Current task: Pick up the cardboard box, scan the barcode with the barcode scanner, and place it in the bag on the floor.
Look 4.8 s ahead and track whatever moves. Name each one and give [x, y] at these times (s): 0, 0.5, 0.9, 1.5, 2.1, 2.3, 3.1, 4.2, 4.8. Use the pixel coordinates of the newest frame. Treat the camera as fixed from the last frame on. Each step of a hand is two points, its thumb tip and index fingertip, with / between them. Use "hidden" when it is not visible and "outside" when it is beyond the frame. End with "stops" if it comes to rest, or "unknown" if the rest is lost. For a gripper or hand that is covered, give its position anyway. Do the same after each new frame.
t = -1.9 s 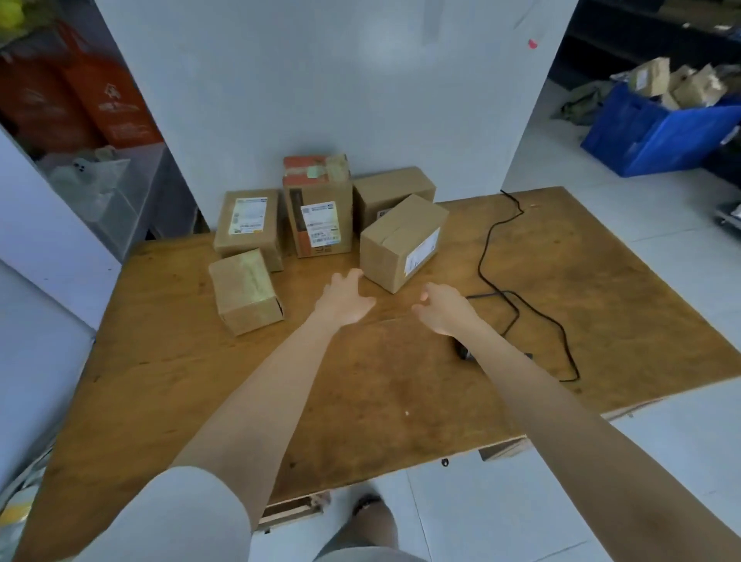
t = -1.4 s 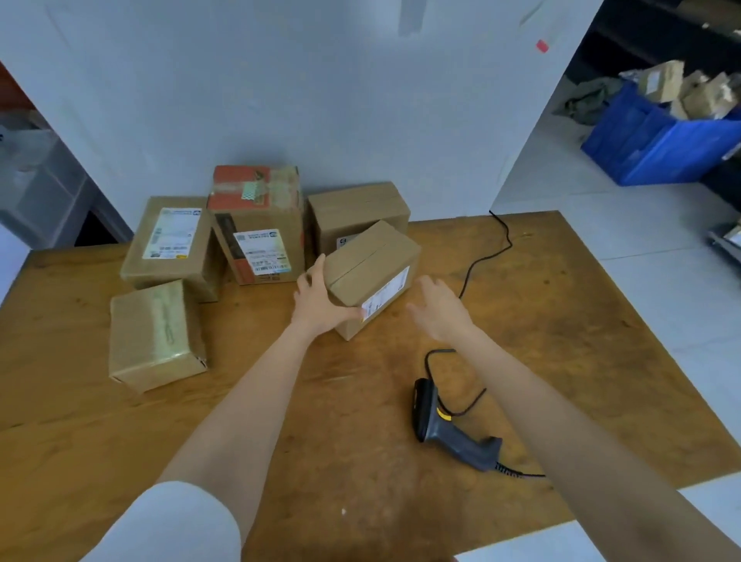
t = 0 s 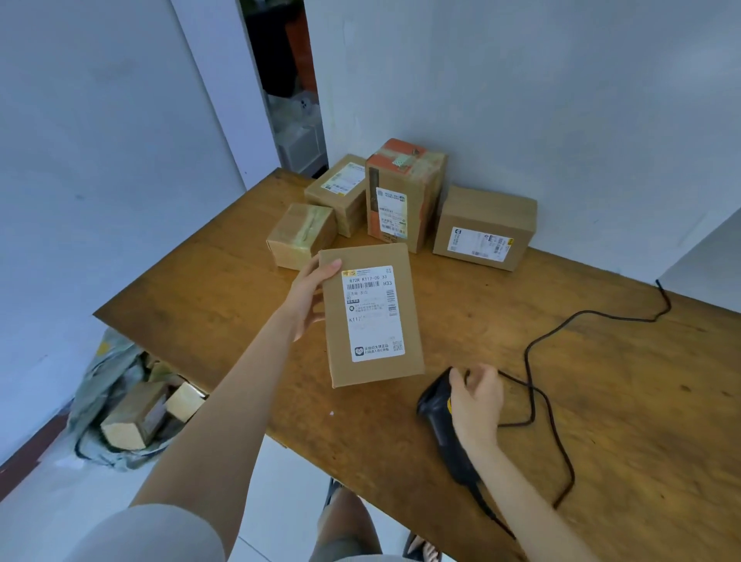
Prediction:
brown cardboard box with white label: [370, 314] [372, 320] [419, 323] [452, 325] [439, 326] [436, 325] [418, 314] [105, 351] [150, 373]
black corded barcode scanner: [443, 426] [463, 394] [503, 403] [515, 405] [534, 401] [529, 416] [538, 441] stops
left hand: [345, 264]/[339, 260] [344, 274]/[332, 268] [409, 284]/[385, 275] [457, 296]/[432, 278] [437, 289]/[411, 277] [430, 290]/[410, 282] [382, 277]/[399, 298] outside outside
right hand: [454, 366]/[467, 365] [446, 406]/[463, 405] [490, 422]/[487, 424] [503, 425]/[500, 384] [510, 415]/[533, 403] [515, 434]/[546, 421] [457, 351]/[470, 331] outside/[5, 340] [24, 274]/[41, 270]

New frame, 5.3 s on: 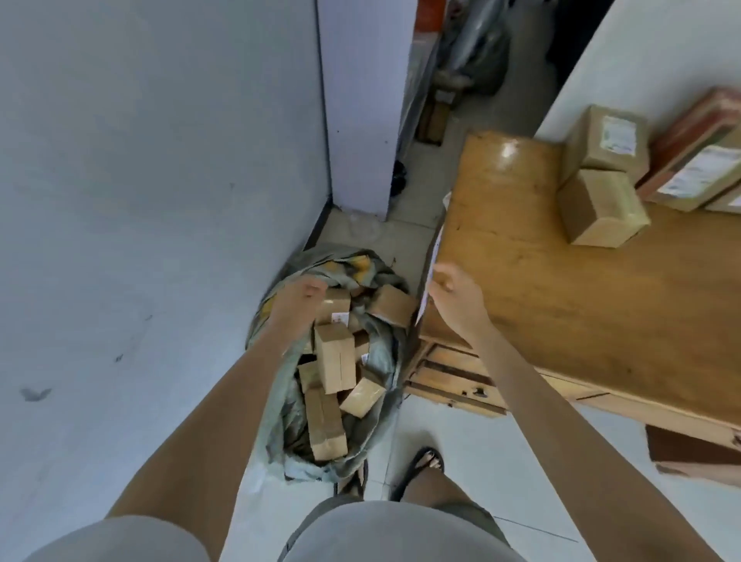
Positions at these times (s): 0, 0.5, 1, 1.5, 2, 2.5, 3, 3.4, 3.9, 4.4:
small tape-wrapped cardboard box: [602, 209] [602, 209] [602, 209] [606, 210] [638, 215] outside outside outside outside outside
left hand: [319, 298]/[327, 296] [515, 260]/[519, 267] [632, 269]/[632, 246] [623, 236]/[608, 197] [673, 184]/[625, 196] outside/[738, 240] outside outside outside outside
right hand: [430, 279]/[432, 265] [648, 297]/[655, 285] [726, 289]/[720, 267] [669, 241]/[666, 208] [712, 199]/[709, 180] outside outside outside outside outside

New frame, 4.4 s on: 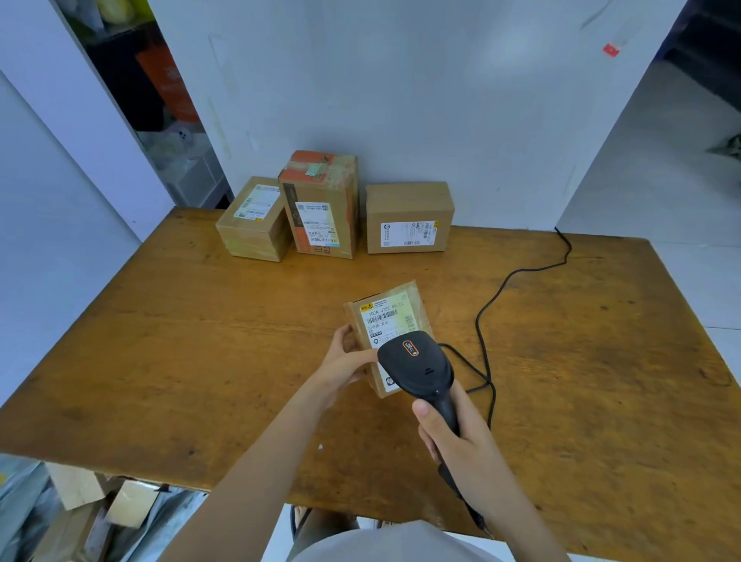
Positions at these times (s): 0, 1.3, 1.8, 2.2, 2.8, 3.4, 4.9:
small tape-wrapped cardboard box: [388, 328] [364, 351] [195, 400] outside outside outside hidden
black corded barcode scanner: [427, 385] [480, 394] [469, 393] stops
left hand: [387, 355]/[358, 327] [354, 366]/[335, 347] [143, 416]/[149, 410] outside outside outside [307, 331]/[314, 323]
right hand: [414, 407]/[412, 384] [434, 385]/[448, 360] [191, 437]/[213, 401] outside outside outside [337, 336]/[345, 337]

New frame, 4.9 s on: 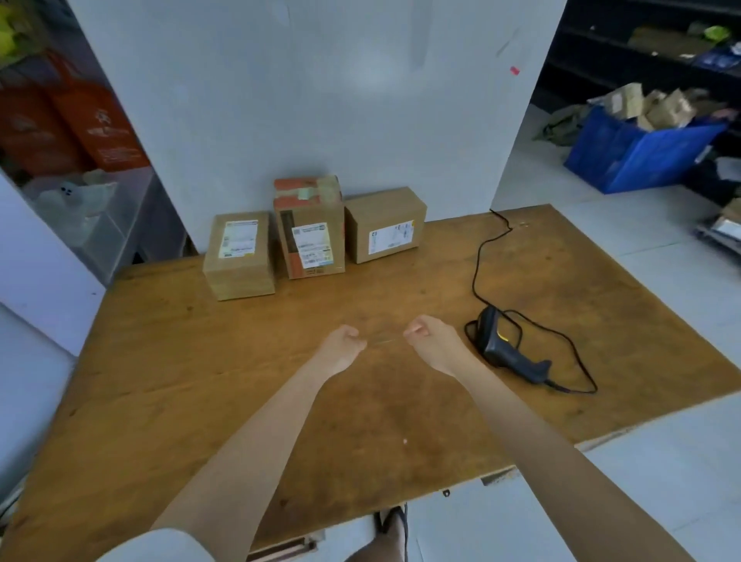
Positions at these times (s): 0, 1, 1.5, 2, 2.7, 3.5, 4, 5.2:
brown cardboard box with label and handwriting: [386, 225] [403, 229] [424, 294] [394, 317] [377, 323] [389, 329] [379, 338] outside
black corded barcode scanner: [506, 350] [506, 350] [506, 350] [510, 351] [486, 338] [462, 370] [484, 365] hidden
left hand: [364, 339]/[359, 332] [414, 245]/[357, 239] [460, 310]/[391, 324] [423, 330]/[381, 338] [387, 351]/[357, 331] [392, 367]/[357, 331] [380, 373]/[351, 345] outside
right hand: [406, 329]/[406, 330] [439, 208]/[429, 194] [437, 251]/[415, 264] [503, 327]/[503, 308] [479, 348]/[486, 357] [453, 381]/[448, 372] [476, 381]/[495, 366] outside

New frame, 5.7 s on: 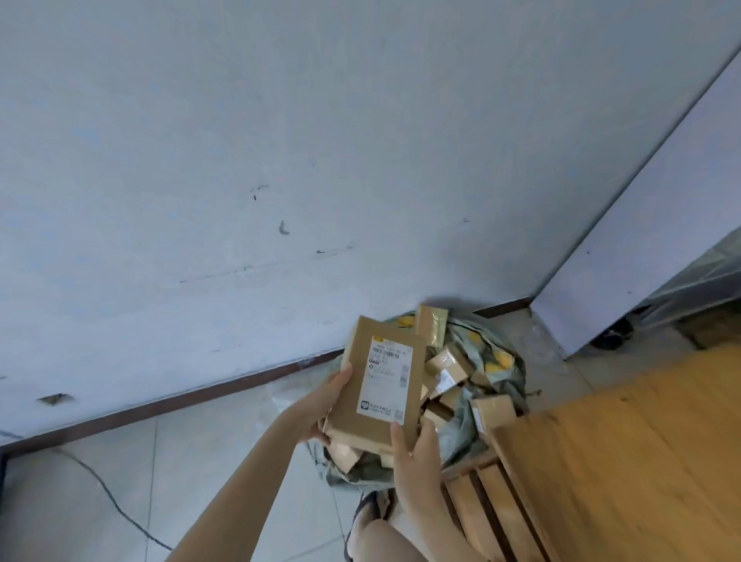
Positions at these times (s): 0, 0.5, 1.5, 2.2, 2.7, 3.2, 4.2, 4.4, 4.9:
brown cardboard box with label and handwriting: [379, 386] [336, 398] stops
left hand: [351, 365]/[351, 380] [346, 309]/[346, 318] [432, 345]/[422, 346] outside outside outside outside outside outside
right hand: [394, 420]/[401, 416] [417, 350]/[415, 359] [435, 419]/[434, 423] outside outside outside outside outside outside

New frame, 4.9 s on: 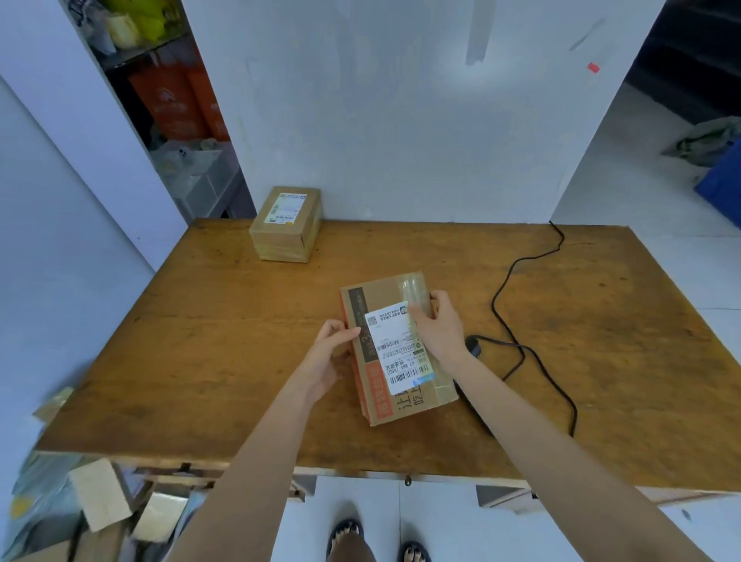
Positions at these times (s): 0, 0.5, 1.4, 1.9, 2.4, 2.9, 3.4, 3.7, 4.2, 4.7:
black corded barcode scanner: [469, 377] [471, 386] [493, 377] [476, 411] [477, 412] [484, 418] [486, 424] [488, 426] [494, 430] [494, 432]
left hand: [362, 333]/[344, 337] [366, 350]/[331, 339] [373, 341]/[364, 332] stops
right hand: [409, 302]/[419, 295] [472, 366]/[495, 355] [485, 384]/[477, 379] [469, 428]/[468, 431] [473, 432]/[464, 427] [481, 440]/[472, 437] [483, 446]/[475, 439] [488, 450]/[479, 440] [494, 454]/[479, 436] [497, 460]/[489, 452]

